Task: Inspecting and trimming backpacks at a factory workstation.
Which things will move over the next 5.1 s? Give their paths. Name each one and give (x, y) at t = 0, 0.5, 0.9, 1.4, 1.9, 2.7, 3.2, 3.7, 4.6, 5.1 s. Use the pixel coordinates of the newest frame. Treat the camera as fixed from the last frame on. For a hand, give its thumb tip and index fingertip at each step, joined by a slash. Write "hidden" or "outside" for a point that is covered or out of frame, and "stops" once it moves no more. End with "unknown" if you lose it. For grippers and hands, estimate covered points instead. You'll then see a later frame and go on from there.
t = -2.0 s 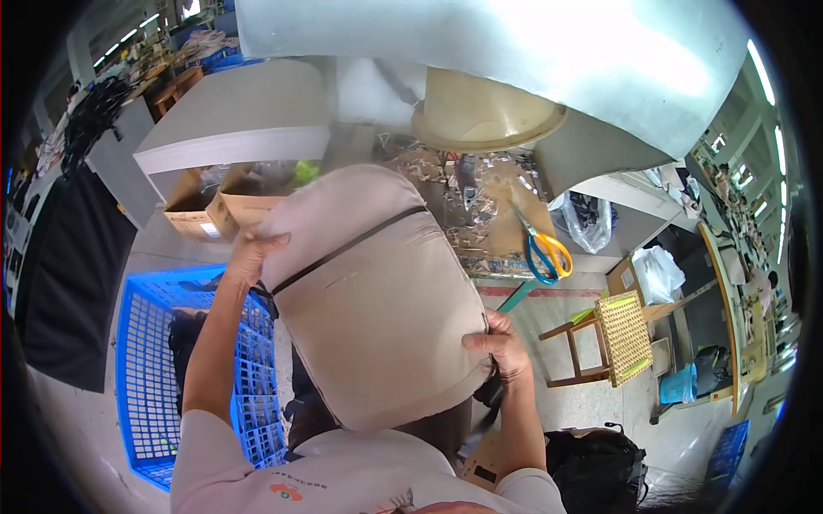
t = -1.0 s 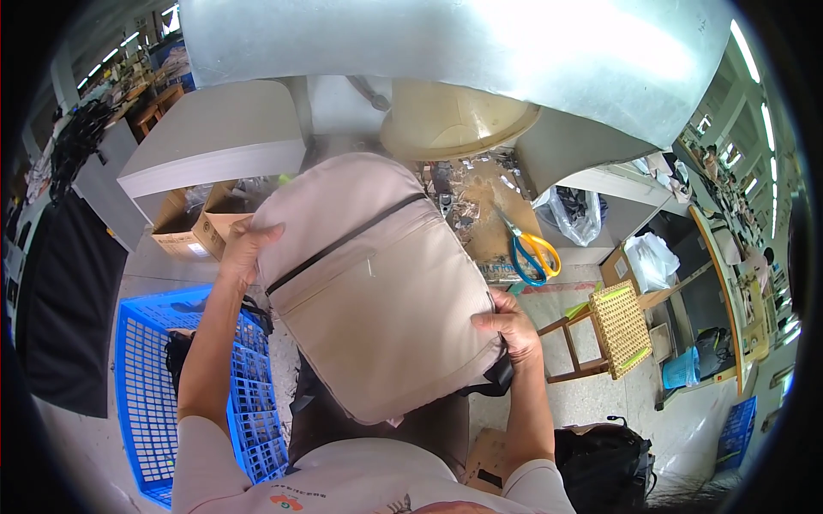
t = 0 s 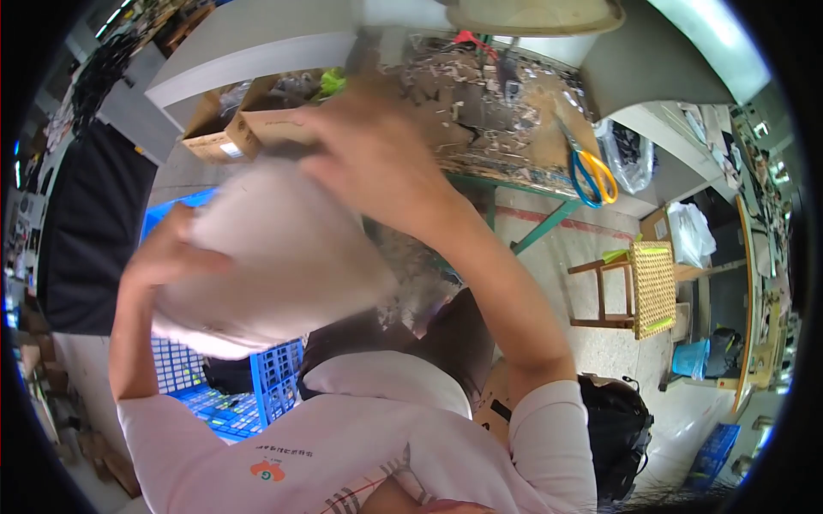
black backpack panel with beige lining: (270, 257) (247, 210) (363, 138) (377, 131) (390, 148) (374, 181) (153, 333) hidden hidden hidden
black backpack panel with beige lining: hidden hidden hidden hidden hidden hidden hidden (591, 439) (580, 452) (494, 412)
left hand: (219, 270)/(223, 222) (150, 254)/(160, 225) (263, 173)/(270, 152) (280, 161)/(287, 143) (298, 178)/(303, 158) (290, 212)/(296, 188) (100, 355)/(104, 344) (306, 232)/(311, 224) (461, 331)/(475, 322) (514, 251)/(509, 262)
right hand: (314, 189)/(303, 166) (367, 306)/(362, 286) (489, 187)/(488, 176) (497, 166)/(498, 158) (509, 190)/(511, 178) (514, 214)/(513, 194) (327, 262)/(323, 256) (609, 466)/(614, 464) outside (456, 460)/(477, 450)

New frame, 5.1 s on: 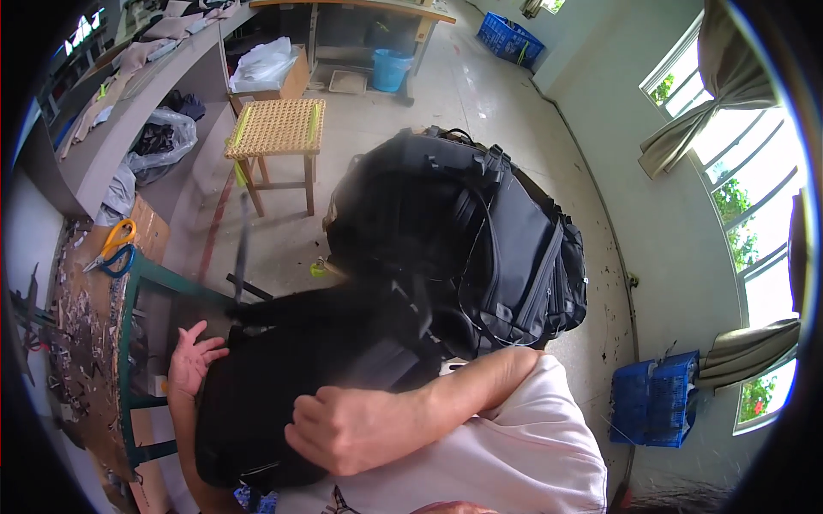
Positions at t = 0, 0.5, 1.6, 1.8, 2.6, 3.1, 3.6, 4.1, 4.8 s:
black backpack panel with beige lining: (309, 379) (271, 459) (180, 488) (144, 468) (118, 455) (160, 460) (153, 448) (137, 425) outside
left hand: (180, 330)/(202, 322) (234, 499)/(224, 487) unknown
right hand: (332, 448)/(319, 428) outside (155, 441)/(145, 433) (121, 402)/(116, 397) (103, 377)/(98, 367) (129, 464)/(120, 459) (128, 401)/(138, 411) (111, 370)/(131, 374) outside/(167, 502)

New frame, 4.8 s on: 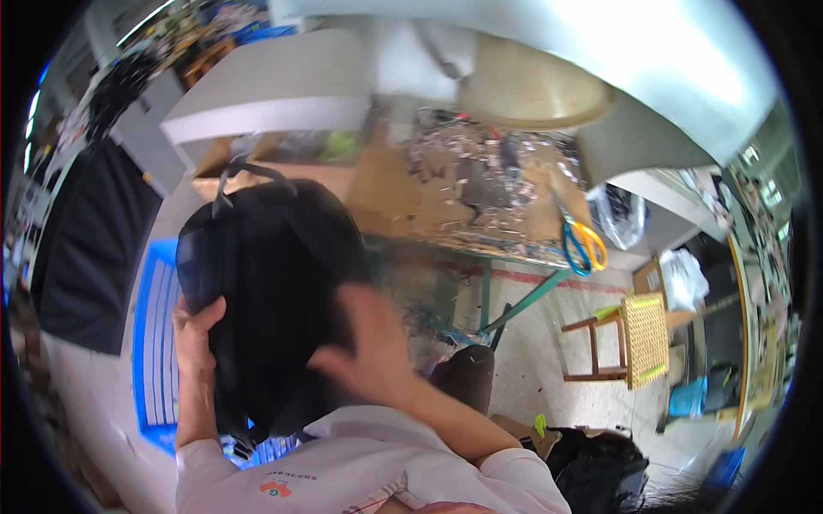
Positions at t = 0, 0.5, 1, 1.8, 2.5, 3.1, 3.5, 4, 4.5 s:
black backpack panel with beige lining: (273, 302) (281, 318) (363, 284) (433, 259) (426, 252) (240, 360) (214, 296) (362, 208) (392, 206)
left hand: (227, 305)/(215, 274) (222, 279)/(190, 257) (323, 202)/(321, 199) (400, 152)/(392, 152) (377, 147)/(368, 147) (200, 348)/(204, 319) (136, 324)/(143, 294) (262, 250)/(267, 219) (294, 238)/(299, 213)
right hand: (316, 357)/(346, 292) (358, 350)/(347, 295) (452, 316)/(466, 286) (511, 270)/(508, 258) (507, 258)/(504, 245) (267, 322)/(247, 278) (326, 401)/(318, 388) (486, 276)/(476, 269) (505, 257)/(499, 250)

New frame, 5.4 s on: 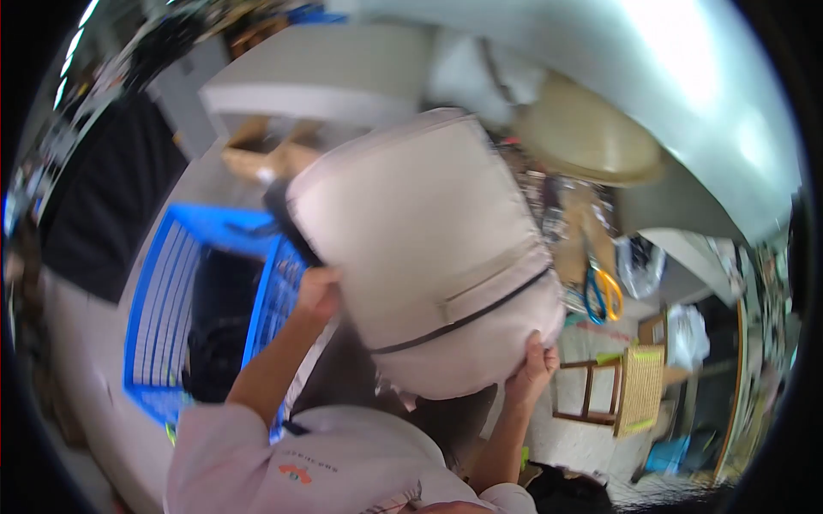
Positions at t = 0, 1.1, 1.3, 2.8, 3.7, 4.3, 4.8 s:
black backpack panel with beige lining: (424, 251) (241, 311) (238, 304) hidden hidden hidden hidden
black backpack panel with beige lining: hidden hidden outside hidden (387, 300) (417, 214) (423, 212)
left hand: (339, 273)/(352, 251) (221, 346)/(226, 344) (264, 324)/(264, 318) (489, 387)/(496, 380) (275, 220)/(294, 214) (348, 97)/(339, 81) (351, 100)/(345, 80)
right hand: (532, 340)/(532, 331) (282, 358)/(269, 340) (492, 455)/(501, 445) unknown

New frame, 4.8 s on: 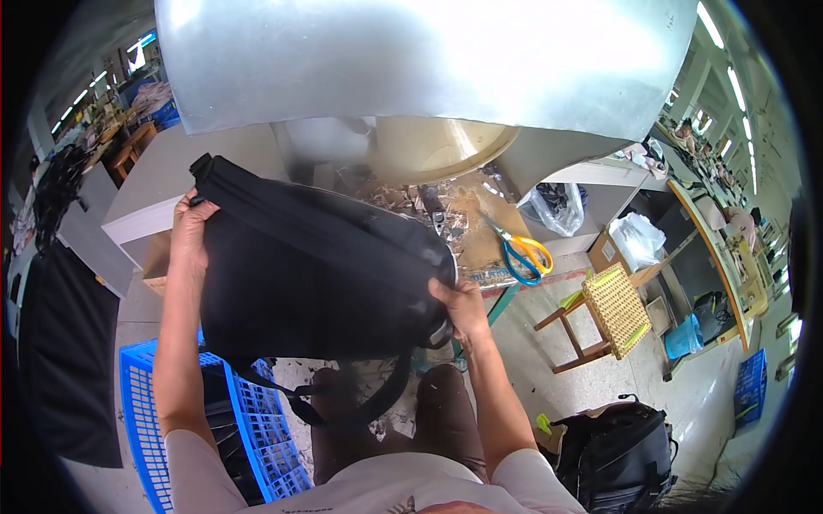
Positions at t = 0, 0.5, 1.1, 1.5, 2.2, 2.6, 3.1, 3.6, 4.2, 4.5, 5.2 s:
black backpack panel with beige lining: (321, 270) (351, 367) (351, 311) (361, 300) (201, 379) (308, 345) (371, 319) (382, 314) (374, 304) (363, 382) (269, 339)
left hand: (217, 203)/(205, 186) (301, 368)/(284, 300) (261, 271)/(262, 262) (278, 253)/(279, 243) (183, 370)/(160, 355) (209, 302)/(178, 262) (295, 260)/(287, 242) (307, 254)/(299, 236) (286, 254)/(277, 238) (315, 372)/(286, 309) (213, 418)/(210, 380)
right hand: (430, 282)/(428, 274) (318, 337)/(330, 319) (407, 338)/(403, 324) (423, 322)/(419, 311) (284, 485)/(269, 420) (394, 392)/(376, 375) (452, 318)/(440, 308) (464, 305)/(454, 300) (453, 289)/(446, 289) (373, 383)/(373, 372) (399, 375)/(393, 367)

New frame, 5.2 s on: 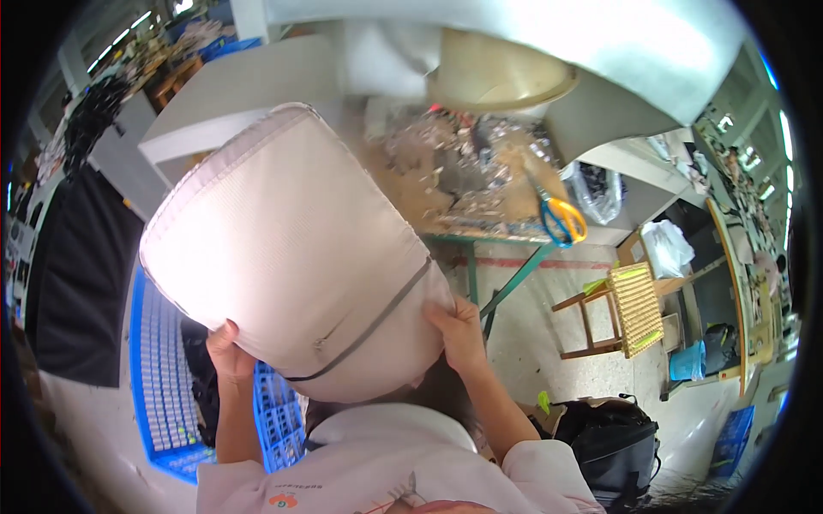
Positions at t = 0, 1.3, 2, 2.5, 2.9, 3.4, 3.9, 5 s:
black backpack panel with beige lining: (298, 254) (393, 215) (236, 327) (150, 385) hidden hidden hidden hidden
black backpack panel with beige lining: hidden hidden hidden hidden (604, 457) (594, 458) (548, 458) (349, 222)
left hand: (222, 323)/(229, 288) (332, 270)/(341, 242) (191, 355)/(189, 332) (121, 293)/(125, 293) (271, 261)/(267, 254) (326, 335)/(325, 322) (544, 420)/(604, 371) (325, 159)/(325, 153)
right hand: (422, 312)/(417, 303) (502, 249)/(503, 229) (397, 288)/(391, 273) (449, 352)/(446, 338) (587, 509)/(592, 508) (586, 505)/outside (550, 493)/(552, 481) (443, 215)/(441, 214)

